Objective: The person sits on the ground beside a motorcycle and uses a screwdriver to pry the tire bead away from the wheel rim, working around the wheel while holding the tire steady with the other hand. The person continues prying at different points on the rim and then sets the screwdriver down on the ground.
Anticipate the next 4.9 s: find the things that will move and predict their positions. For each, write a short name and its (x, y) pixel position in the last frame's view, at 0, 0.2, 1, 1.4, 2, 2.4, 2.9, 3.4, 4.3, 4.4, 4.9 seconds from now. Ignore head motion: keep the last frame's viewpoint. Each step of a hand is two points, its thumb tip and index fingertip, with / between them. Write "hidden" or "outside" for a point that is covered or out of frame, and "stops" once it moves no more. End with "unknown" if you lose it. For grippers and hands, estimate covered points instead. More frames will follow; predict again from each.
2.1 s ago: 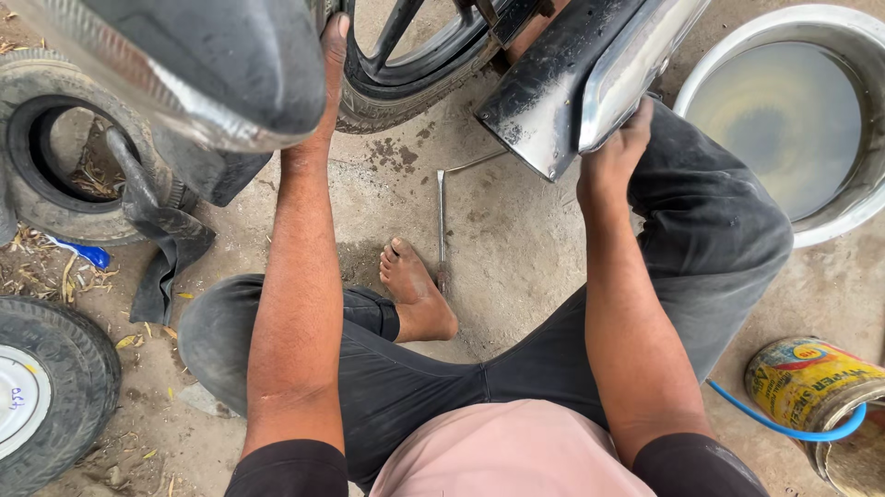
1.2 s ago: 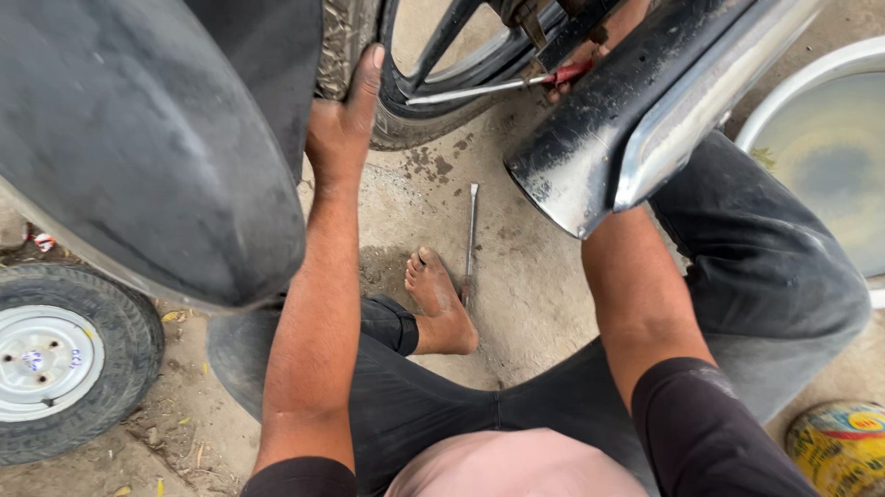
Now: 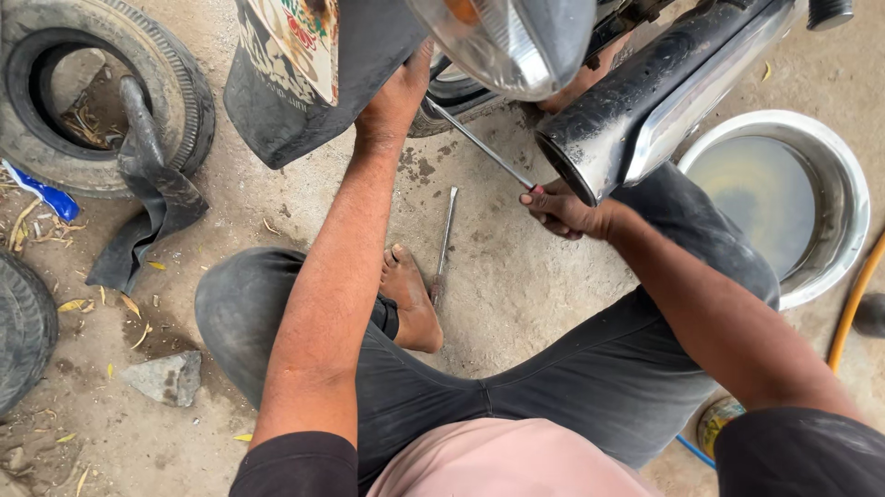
red-handled screwdriver: (498, 160) (473, 183) (420, 181) (428, 197) (489, 178) (603, 100) (504, 243) (542, 185) (461, 90) (451, 88) (480, 103)
motorcycle rear wheel with black tire: (449, 97) (453, 95) (439, 111) (440, 115) (467, 75) (456, 65) (461, 65) (478, 68) (424, 44) (418, 45) (438, 54)
left hand: (430, 39)/(409, 29) (433, 43)/(420, 37) (411, 73)/(396, 61) (413, 70)/(381, 32) (433, 38)/outside (408, 25)/outside (415, 46)/(397, 10) (421, 53)/(391, 11) (385, 34)/outside (382, 38)/outside (399, 32)/(350, 3)
right hand: (520, 198)/(544, 220) (492, 229)/(499, 252) (400, 237)/(406, 250) (400, 197)/(415, 205) (510, 264)/(513, 231) (617, 145)/(642, 156) (548, 285)/(546, 270) (596, 171)/(597, 155) (559, 68)/(548, 70) (556, 68)/(544, 71) (597, 69)/(582, 73)

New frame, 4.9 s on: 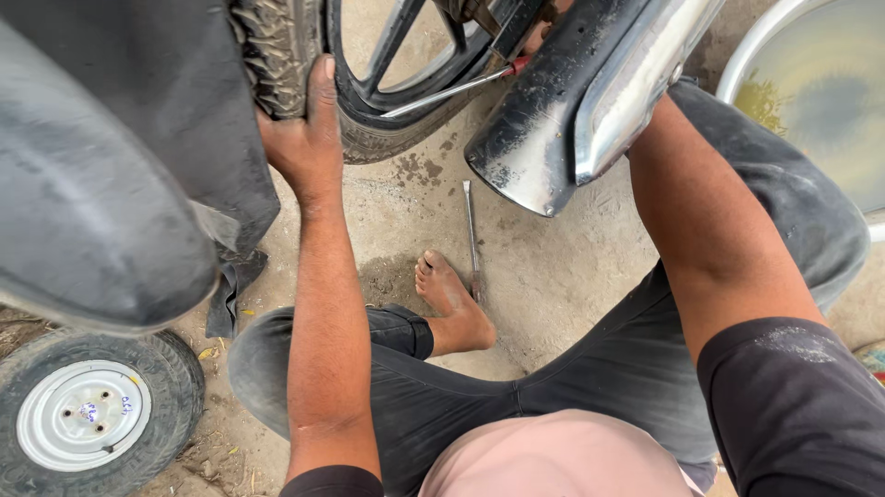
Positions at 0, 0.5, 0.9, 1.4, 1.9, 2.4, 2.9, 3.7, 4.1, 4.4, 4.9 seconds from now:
red-handled screwdriver: (463, 88) (457, 85) (447, 74) (444, 78) (462, 126) (480, 173) (488, 84) (461, 87) (463, 86) (488, 87) (467, 118)
motorcycle rear wheel with black tire: (380, 72) (364, 70) (355, 71) (356, 76) (368, 83) (389, 80) (386, 86) (386, 85) (395, 89) (444, 69) (408, 116)
left hand: (328, 71)/(279, 59) (315, 76)/(218, 56) (306, 84)/(209, 63) (307, 90)/(206, 69) (320, 84)/(234, 61) (333, 68)/(303, 52) (332, 74)/(309, 65) (335, 78)/(311, 65) (338, 88)/(332, 72) (346, 63)/(337, 57) (360, 48)/(350, 46)
right hand: outside/(570, 11) (543, 26)/(526, 36) (519, 22)/(500, 33) (536, 19)/(513, 29) (544, 15)/(519, 27) outside/(551, 10) (568, 9)/(533, 25) (532, 31)/(515, 49) (540, 21)/(528, 31) (584, 9)/(568, 23) (573, 104)/(568, 108)

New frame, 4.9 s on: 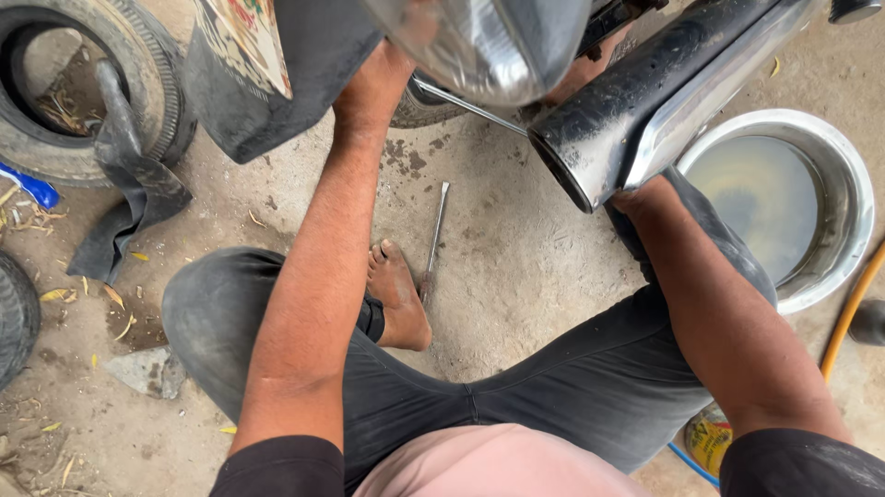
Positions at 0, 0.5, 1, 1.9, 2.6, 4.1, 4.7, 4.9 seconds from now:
red-handled screwdriver: (491, 117) (464, 175) (386, 141) (472, 172) (610, 160) (628, 259) (496, 105) (505, 97)
motorcycle rear wheel with black tire: (431, 97) (461, 105) (445, 70) (474, 61) (462, 53) (457, 71) (448, 56) (437, 60)
left hand: (413, 12)/(400, 8) (405, 17)/(392, 19) (421, 6)/(401, 13) outside (442, 12)/outside (411, 20)/(404, 9) (397, 27)/outside (399, 23)/outside
right hand: (591, 136)/(578, 139) (490, 230)/(494, 248) (314, 240)/(314, 256) (496, 272)/(510, 240) (636, 245)/(661, 217) (725, 245)/(714, 253) (609, 67)/(602, 72) (602, 66)/(594, 70)

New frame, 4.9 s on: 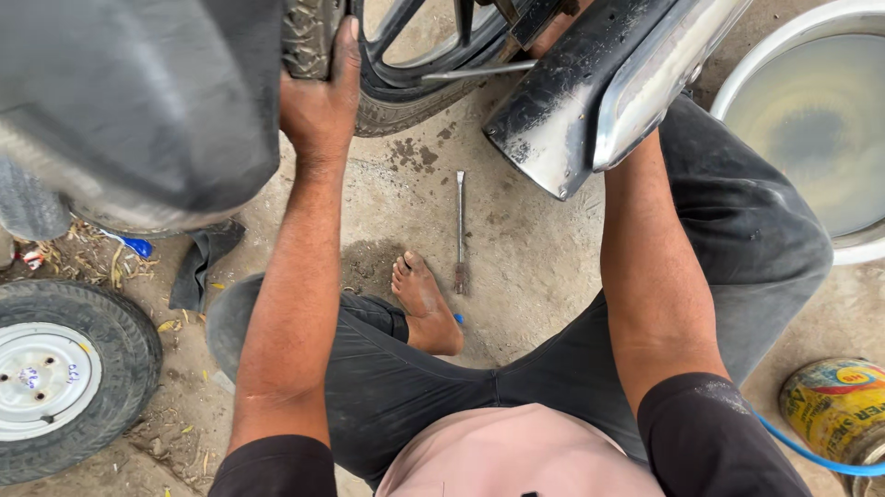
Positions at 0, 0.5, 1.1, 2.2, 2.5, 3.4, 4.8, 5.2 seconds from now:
red-handled screwdriver: (501, 69) (474, 71) (467, 68) (492, 90) (503, 131) (465, 194) (484, 162) (555, 253)
motorcycle rear wheel with black tire: (404, 58) (390, 60) (390, 63) (419, 103) (425, 72) (441, 70) (439, 43) (440, 54)
left hand: (354, 34)/(305, 22) (350, 51)/(268, 28) (353, 50)/(279, 28) (380, 32)/(373, 58) (375, 23)/(366, 24) (387, 38)/(387, 51) (390, 18)/outside (375, 31)/(364, 9)
right hand: (600, 6)/(593, 13) (569, 23)/(561, 31) (569, 20)/(559, 30) (608, 50)/(597, 59) (546, 170)/(578, 166) (418, 250)/(423, 276) (535, 240)/(541, 229) (549, 248)/(561, 233)

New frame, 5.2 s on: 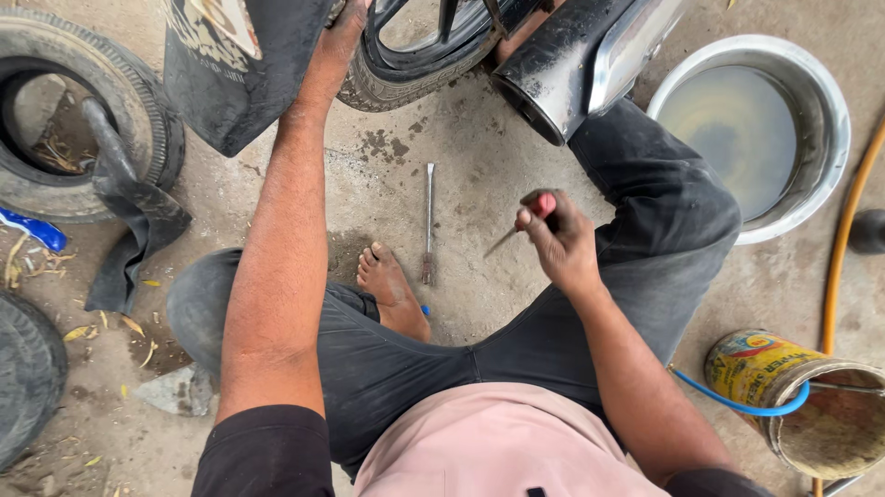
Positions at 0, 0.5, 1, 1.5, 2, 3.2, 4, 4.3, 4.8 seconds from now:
red-handled screwdriver: (523, 225) (452, 106) (455, 66) (431, 53) (467, 74) (413, 177) (397, 174) (372, 179) (415, 158)
motorcycle rear wheel with black tire: (422, 44) (414, 49) (406, 35) (413, 25) (410, 44) (431, 37) (422, 40) (426, 33) (432, 28)
left hand: (366, 13)/outside (352, 18)/(336, 57) (366, 22)/(311, 33) (366, 38)/(310, 54) (379, 7)/outside (347, 22)/outside (377, 45)/(364, 26) outside outside
right hand: (518, 219)/(527, 208) (573, 48)/(571, 36) (528, 27)/(520, 19) (521, 17)/(511, 15) (566, 18)/(560, 14) (410, 225)/(420, 251) (378, 229)/(387, 252) (338, 238)/(345, 254) (402, 224)/(414, 229)

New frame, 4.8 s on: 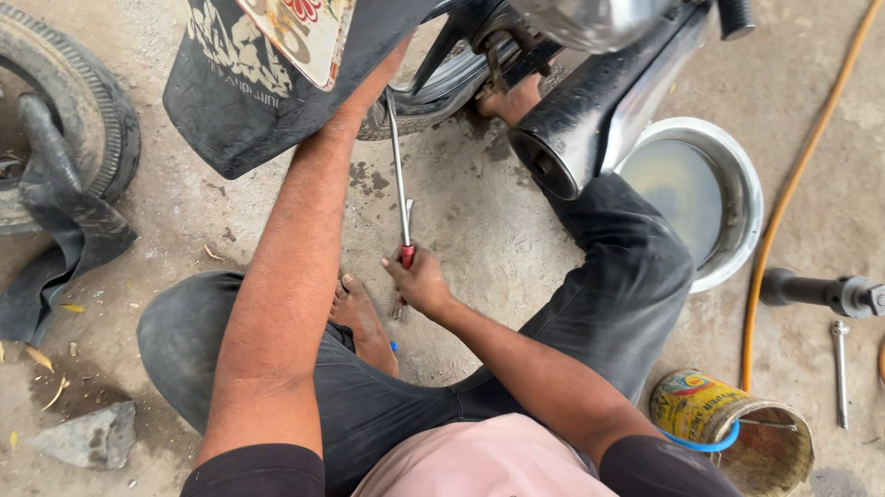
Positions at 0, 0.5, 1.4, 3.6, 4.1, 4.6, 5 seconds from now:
red-handled screwdriver: (401, 193) (552, 217) (660, 52) (434, 172) (426, 187) (452, 176) (457, 168)
motorcycle rear wheel with black tire: (431, 76) (420, 73) (435, 68) (412, 84) (412, 88) (412, 92) (424, 83)
left hand: (398, 36)/outside (402, 57)/(375, 16) (394, 41)/(363, 5) (298, 26)/(279, 33) unknown
right hand: (382, 258)/(393, 263) (591, 310)/(595, 266) (671, 106)/(676, 83) (462, 239)/(466, 232) (461, 232)/(468, 226) (475, 194)/(479, 192) (493, 197)/(495, 194)

